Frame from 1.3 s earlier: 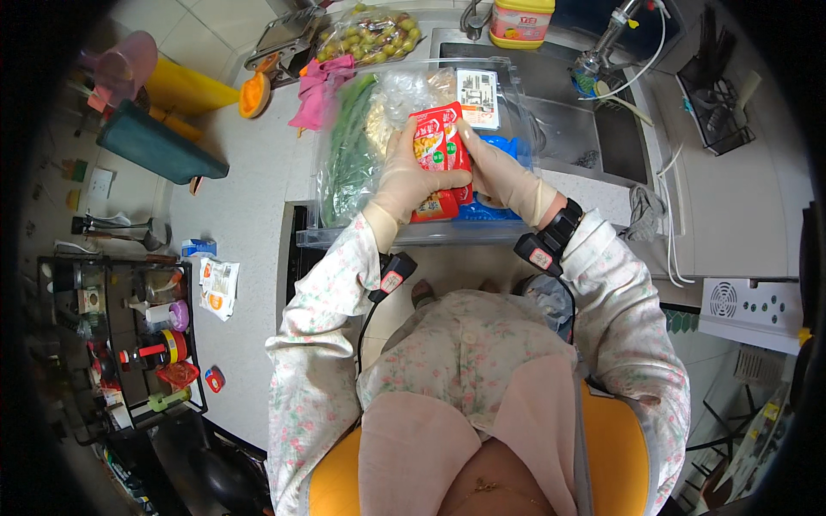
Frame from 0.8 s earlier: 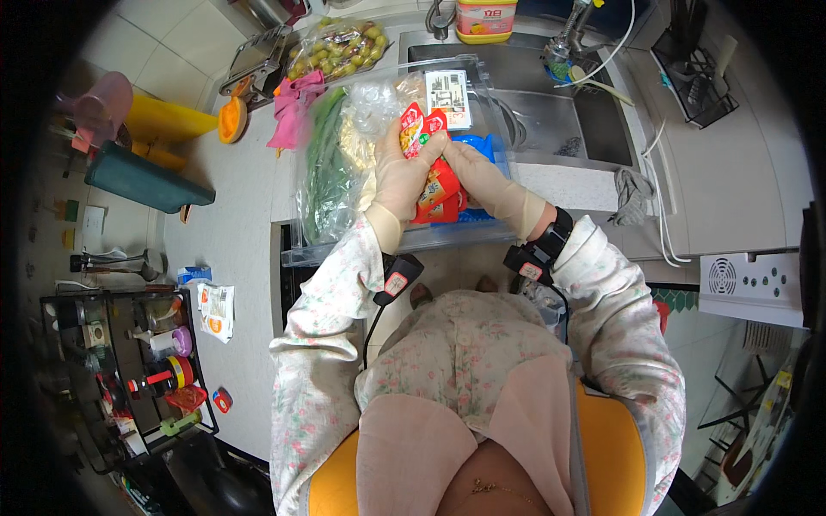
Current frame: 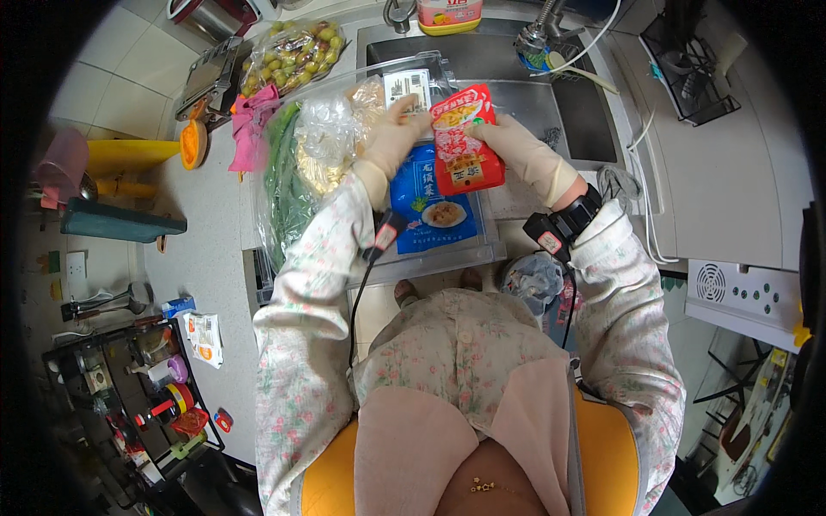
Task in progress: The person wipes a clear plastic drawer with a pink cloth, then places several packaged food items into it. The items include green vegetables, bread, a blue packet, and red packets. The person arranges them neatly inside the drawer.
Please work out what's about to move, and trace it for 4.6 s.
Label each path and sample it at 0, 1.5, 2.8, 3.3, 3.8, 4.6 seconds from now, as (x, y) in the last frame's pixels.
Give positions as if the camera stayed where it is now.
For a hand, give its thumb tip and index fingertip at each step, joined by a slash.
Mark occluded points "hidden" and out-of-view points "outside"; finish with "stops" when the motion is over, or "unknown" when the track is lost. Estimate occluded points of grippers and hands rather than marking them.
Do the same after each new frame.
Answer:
red food packets: (466, 139) (405, 106) (415, 106) (403, 107) (403, 114) (402, 119)
blue food packet: (431, 200) (431, 200) (460, 136) (423, 106) (426, 118) (424, 116)
white food box: (408, 93) (380, 95) (381, 91) (380, 95) (378, 98) (376, 103)
left hand: (428, 117)/(423, 106) (386, 115)/(376, 111) (409, 115)/(376, 104) (409, 118)/(376, 103) (405, 132)/(385, 113) (404, 151)/(389, 114)
right hand: (465, 128)/(463, 127) (395, 103)/(407, 109) (445, 116)/(467, 96) (403, 125)/(436, 91) (407, 85)/(419, 80) (395, 105)/(425, 75)

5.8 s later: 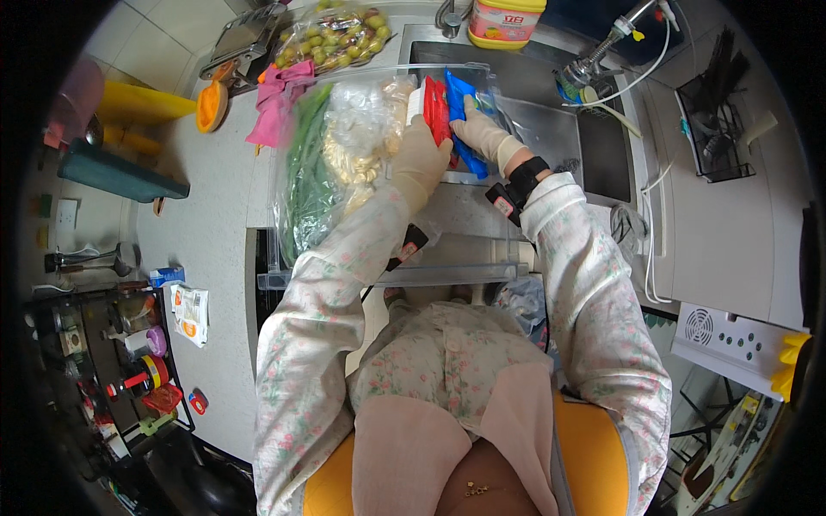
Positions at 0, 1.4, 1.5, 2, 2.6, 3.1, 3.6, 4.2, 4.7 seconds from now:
red food packets: (436, 111) (441, 105) (441, 104) (416, 70) (476, 106) (461, 109) stops
blue food packet: (463, 123) (461, 118) (461, 117) (439, 146) (427, 85) (445, 134) (440, 137) (449, 134) (449, 134)
white food box: (416, 104) (423, 86) (423, 86) (423, 86) (423, 86) (413, 115) (412, 125) stops
left hand: (447, 145)/(427, 128) (444, 122)/(414, 97) (443, 120)/(413, 95) (395, 75)/(374, 53) (464, 103)/(448, 91) (443, 176)/(424, 141) (392, 174)/(394, 161) (283, 252)/(265, 234) (296, 250)/(287, 238)
right hand: (453, 123)/(470, 97) (456, 118)/(471, 97) (456, 118)/(471, 97) (421, 120)/(433, 98) (420, 149)/(419, 138) (460, 150)/(477, 125) (460, 176)/(466, 160) (427, 224)/(438, 211) (411, 253)/(400, 254)

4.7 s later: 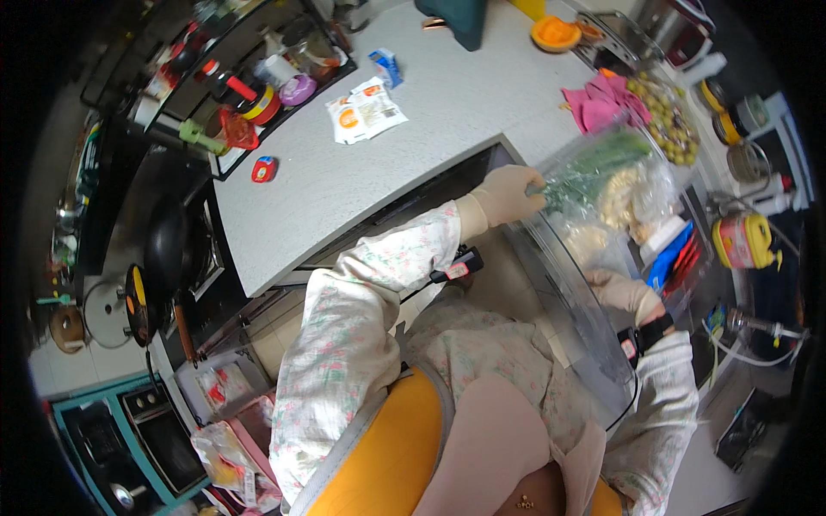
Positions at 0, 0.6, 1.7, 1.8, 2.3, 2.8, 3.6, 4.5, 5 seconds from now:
small sauce cup with red lid: (265, 169) (265, 169) (444, 85) (534, 104) (718, 316) (718, 373) (683, 364) (655, 280) (650, 273)
grey cloth: hidden hidden hidden hidden (646, 418) (650, 412) (693, 384) (653, 394) (650, 396)
left hand: (541, 201)/(538, 184) (427, 159)/(424, 152) (402, 46)/(487, 71) (492, 47)/(575, 100) (700, 329)/(738, 282) (703, 369)/(745, 356) (676, 365)/(690, 358) (640, 293)/(665, 261) (627, 254)/(648, 223)
right hand: (580, 295)/(569, 286) (678, 337)/(684, 330) (667, 371)/(677, 366) (667, 388)/(674, 387) (639, 428)/(652, 442) (639, 415)/(648, 420) (704, 373)/(712, 373) (669, 399)/(670, 404) (662, 405)/(665, 413)

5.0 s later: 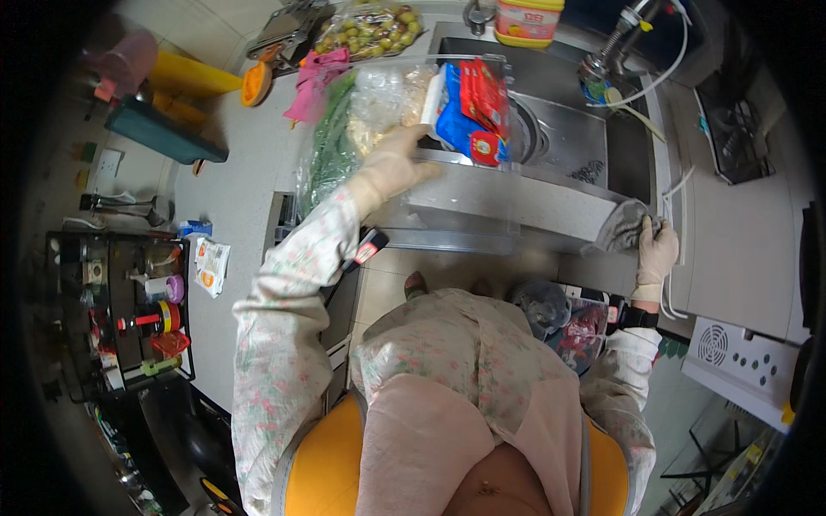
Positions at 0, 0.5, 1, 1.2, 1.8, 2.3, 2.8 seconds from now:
red food packets: (483, 94) (483, 94) (464, 91) (451, 102) (350, 114) (299, 161) (316, 159)
blue food packet: (456, 116) (456, 116) (454, 112) (441, 120) (353, 136) (319, 182) (333, 181)
white food box: (434, 103) (434, 103) (418, 105) (400, 117) (323, 169) (307, 221) (319, 220)
small sauce cup with red lid: (487, 148) (487, 148) (491, 145) (483, 154) (425, 125) (371, 147) (382, 153)
clear plastic drawer: (407, 155) (399, 155) (397, 151) (384, 170) (368, 254) (363, 264) (357, 268)
left hand: (434, 168)/(425, 125) (299, 180)/(316, 197) (319, 207)/(326, 205) (309, 227)/(318, 219) (373, 362)/(374, 351) (427, 386)/(416, 367) (401, 378)/(405, 370)
right hand: (642, 221)/(655, 222) (542, 189)/(544, 190) (511, 213)/(518, 194) (518, 234)/(516, 195) (535, 159)/(481, 115) (477, 117)/(406, 115) (467, 130)/(399, 126)

